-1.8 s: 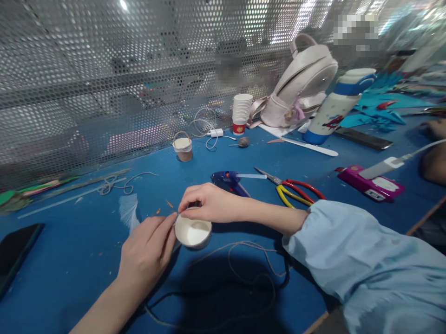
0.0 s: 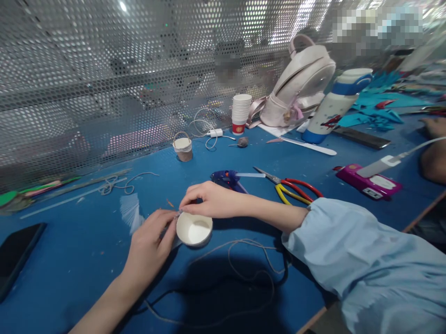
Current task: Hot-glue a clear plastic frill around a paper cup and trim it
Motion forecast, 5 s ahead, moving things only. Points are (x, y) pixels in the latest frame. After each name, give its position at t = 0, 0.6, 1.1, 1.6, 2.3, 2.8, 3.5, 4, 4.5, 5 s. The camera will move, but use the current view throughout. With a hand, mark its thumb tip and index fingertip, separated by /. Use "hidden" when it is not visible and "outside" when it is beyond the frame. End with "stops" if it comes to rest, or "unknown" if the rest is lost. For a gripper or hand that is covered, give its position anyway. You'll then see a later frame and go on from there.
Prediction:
blue hot glue gun: (227, 178) (227, 178) (227, 178) (230, 180) (222, 233) (213, 234) stops
left hand: (178, 219)/(181, 219) (178, 220)/(182, 217) (172, 218)/(171, 212) (173, 218)/(177, 214) (180, 222)/(181, 219) (180, 223)/(184, 221) stops
right hand: (184, 208)/(180, 214) (184, 212)/(178, 211) (189, 205)/(180, 203) (230, 189)/(238, 188) (221, 247)/(224, 237) (216, 239)/(218, 234) (218, 238)/(220, 236) (216, 240)/(221, 238) (219, 238)/(222, 237) (219, 237)/(221, 234)

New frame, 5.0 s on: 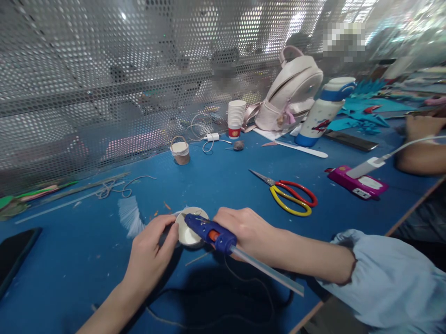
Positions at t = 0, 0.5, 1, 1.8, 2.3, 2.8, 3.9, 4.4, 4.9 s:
clear plastic frill: (176, 215) (176, 215) (177, 215) (177, 215) (177, 215) (177, 215) (167, 207) (172, 213) (171, 213)
blue hot glue gun: (210, 234) (211, 235) (209, 237) (209, 242) (211, 235) (212, 234) (225, 183) stops
left hand: (177, 224)/(181, 221) (177, 224)/(181, 221) (178, 225)/(182, 222) (179, 224)/(183, 222) (179, 224)/(182, 222) (180, 225)/(183, 223) (161, 210)/(166, 209) (166, 217)/(171, 210) (168, 216)/(168, 207)
right hand: (215, 237)/(217, 235) (213, 240)/(217, 235) (213, 241)/(218, 237) (216, 245)/(219, 242) (215, 241)/(219, 238) (217, 240)/(219, 236) (243, 211)/(245, 214) (173, 210)/(172, 208) (177, 201)/(174, 205)

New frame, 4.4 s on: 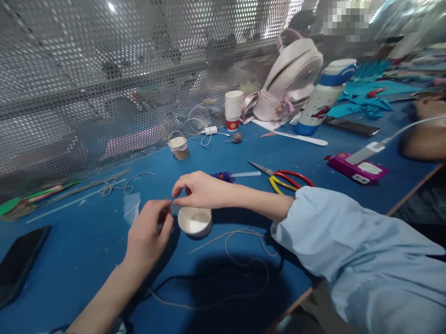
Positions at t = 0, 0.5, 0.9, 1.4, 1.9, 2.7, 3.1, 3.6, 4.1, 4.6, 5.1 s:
left hand: (168, 210)/(173, 204) (170, 210)/(170, 201) (173, 211)/(170, 200) (177, 215)/(179, 215) (175, 219)/(180, 215) stops
right hand: (175, 203)/(174, 202) (178, 195)/(175, 199) (179, 201)/(178, 206) (181, 202)/(179, 209) (184, 204)/(183, 211) (180, 209)/(183, 210) (185, 208)/(178, 212) (183, 208)/(179, 213) (180, 209)/(179, 214) (179, 208)/(181, 211) (180, 206)/(180, 209)

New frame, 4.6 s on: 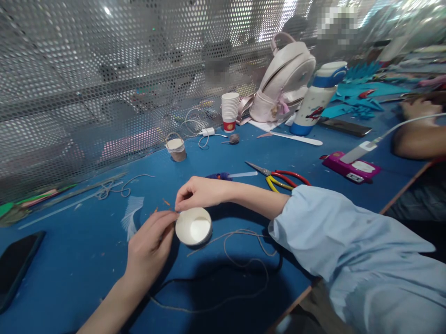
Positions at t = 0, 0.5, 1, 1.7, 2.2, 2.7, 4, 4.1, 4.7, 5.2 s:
left hand: (171, 222)/(180, 219) (171, 222)/(180, 219) (172, 222)/(181, 220) (175, 223)/(179, 217) (177, 225)/(180, 223) (175, 226)/(180, 225) (155, 233)/(148, 239) (160, 233)/(152, 242) (176, 212)/(170, 219) (177, 217)/(171, 228)
right hand: (177, 210)/(179, 213) (177, 207)/(178, 211) (182, 214)/(180, 215) (183, 204)/(178, 209) (181, 210)/(181, 216) (179, 218)/(181, 219) (198, 241)/(205, 231) (197, 241)/(204, 231) (195, 240)/(205, 232) (198, 223)/(198, 220)

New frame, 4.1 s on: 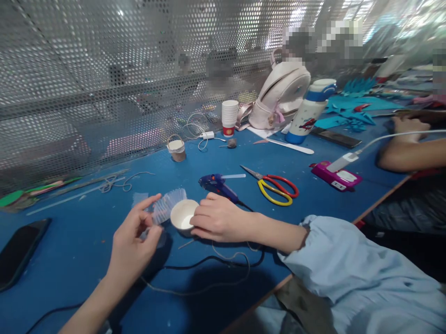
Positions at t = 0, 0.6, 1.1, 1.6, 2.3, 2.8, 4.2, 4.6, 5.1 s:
short white paper cup: (184, 217) (185, 217) (186, 220) (187, 221) (188, 222) (189, 222) (193, 224) (192, 227) (189, 225)
clear plastic frill: (167, 205) (172, 207) (174, 202) (174, 201) (172, 205) (169, 212) (174, 213) (177, 212) (178, 208)
left hand: (157, 223)/(149, 230) (172, 206)/(167, 212) (173, 210)/(167, 220) (171, 207)/(161, 217) (169, 212)/(176, 206) (177, 214)/(175, 206) (177, 213)/(172, 221) (178, 217)/(170, 225) (175, 218)/(169, 224)
right hand: (190, 233)/(197, 225) (188, 231)/(198, 226) (191, 216)/(192, 214) (187, 196)/(188, 200) (190, 202)/(182, 205) (193, 206)/(183, 208) (197, 203)/(188, 208) (194, 208)/(188, 212) (223, 190)/(230, 185)

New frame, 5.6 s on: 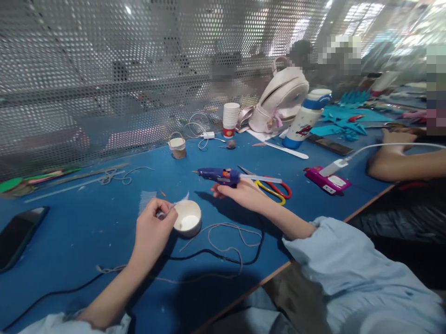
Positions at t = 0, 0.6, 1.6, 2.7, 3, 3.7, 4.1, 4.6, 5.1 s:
blue hot glue gun: (220, 176) (201, 224) (198, 228) (197, 228) (196, 230) (197, 228) (222, 212) (223, 181) (222, 180)
left hand: (174, 210)/(166, 214) (176, 208)/(167, 215) (175, 208)/(168, 214) (176, 207)/(167, 214) (175, 207)/(168, 214) (175, 208)/(167, 214) (173, 209)/(166, 212) (173, 209)/(173, 207) (174, 209)/(175, 209)
right hand: (219, 187)/(214, 190) (204, 226)/(208, 223) (207, 224)/(209, 224) (206, 228)/(208, 225) (207, 227)/(207, 226) (211, 226)/(209, 226) (220, 220)/(221, 214) (221, 187)/(222, 190) (217, 201)/(217, 205)

